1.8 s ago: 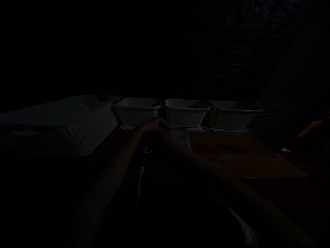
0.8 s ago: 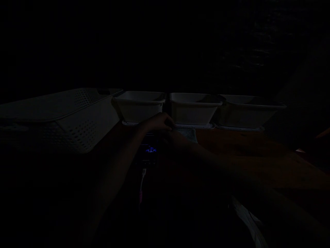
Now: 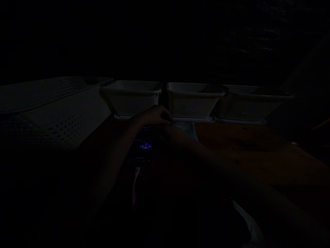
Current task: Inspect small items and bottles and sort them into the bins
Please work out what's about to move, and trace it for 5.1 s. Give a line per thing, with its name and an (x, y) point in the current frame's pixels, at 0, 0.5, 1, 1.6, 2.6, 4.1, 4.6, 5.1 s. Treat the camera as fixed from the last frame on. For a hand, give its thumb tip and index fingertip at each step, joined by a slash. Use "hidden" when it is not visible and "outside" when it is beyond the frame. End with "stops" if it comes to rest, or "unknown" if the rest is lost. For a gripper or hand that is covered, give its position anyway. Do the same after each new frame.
right hand: (158, 136)/(155, 134) (158, 136)/(155, 134) (158, 137)/(158, 137) (185, 123)/(181, 116) (182, 121)/(178, 119) (191, 119)/(186, 118) (190, 121)/(186, 119) unknown

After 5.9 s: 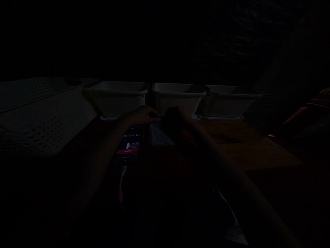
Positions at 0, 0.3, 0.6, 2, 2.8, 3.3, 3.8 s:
small pale blue-gray cloth: (163, 134) (162, 133) (163, 133) (162, 129) (165, 126) (164, 110) (168, 102)
left hand: (160, 121)/(161, 120) (160, 120)/(160, 119) (161, 117)/(162, 119) (161, 116)/(164, 112) (160, 114)/(161, 111) (154, 100)/(153, 97) (159, 106)/(159, 106)

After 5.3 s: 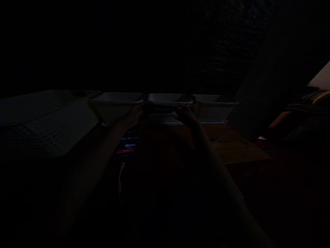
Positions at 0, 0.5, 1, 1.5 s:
small pale blue-gray cloth: (161, 110) (161, 111) (160, 112) (161, 119)
left hand: (149, 111)/(151, 103) (149, 107)/(152, 109) (155, 117)/(153, 110) (152, 122)/(155, 117)
right hand: (176, 111)/(173, 107) (175, 106)/(172, 109) (168, 116)/(171, 109) (169, 122)/(168, 120)

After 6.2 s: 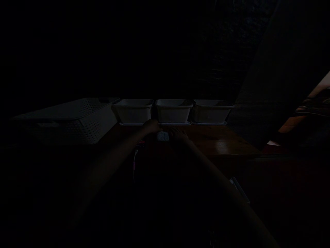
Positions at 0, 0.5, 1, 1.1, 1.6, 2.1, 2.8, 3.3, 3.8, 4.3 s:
small pale blue-gray cloth: (164, 136) (164, 136) (165, 136) (166, 136) (171, 136) stops
left hand: (162, 130)/(158, 129) (160, 133)/(159, 132) (160, 132)/(161, 131) (164, 129)/(165, 129) (170, 136)/(173, 133) stops

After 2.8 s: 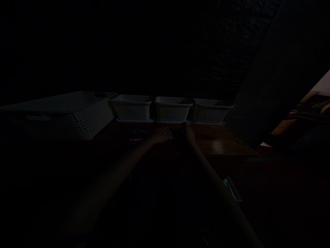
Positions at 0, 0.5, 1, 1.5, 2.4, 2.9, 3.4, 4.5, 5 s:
right hand: (182, 130)/(182, 126) (180, 128)/(180, 124) (181, 130)/(180, 127) (183, 130)/(182, 128) (180, 129)/(179, 128) (176, 128)/(175, 126) (184, 129)/(185, 128) (178, 130)/(178, 129) (179, 130)/(179, 129)

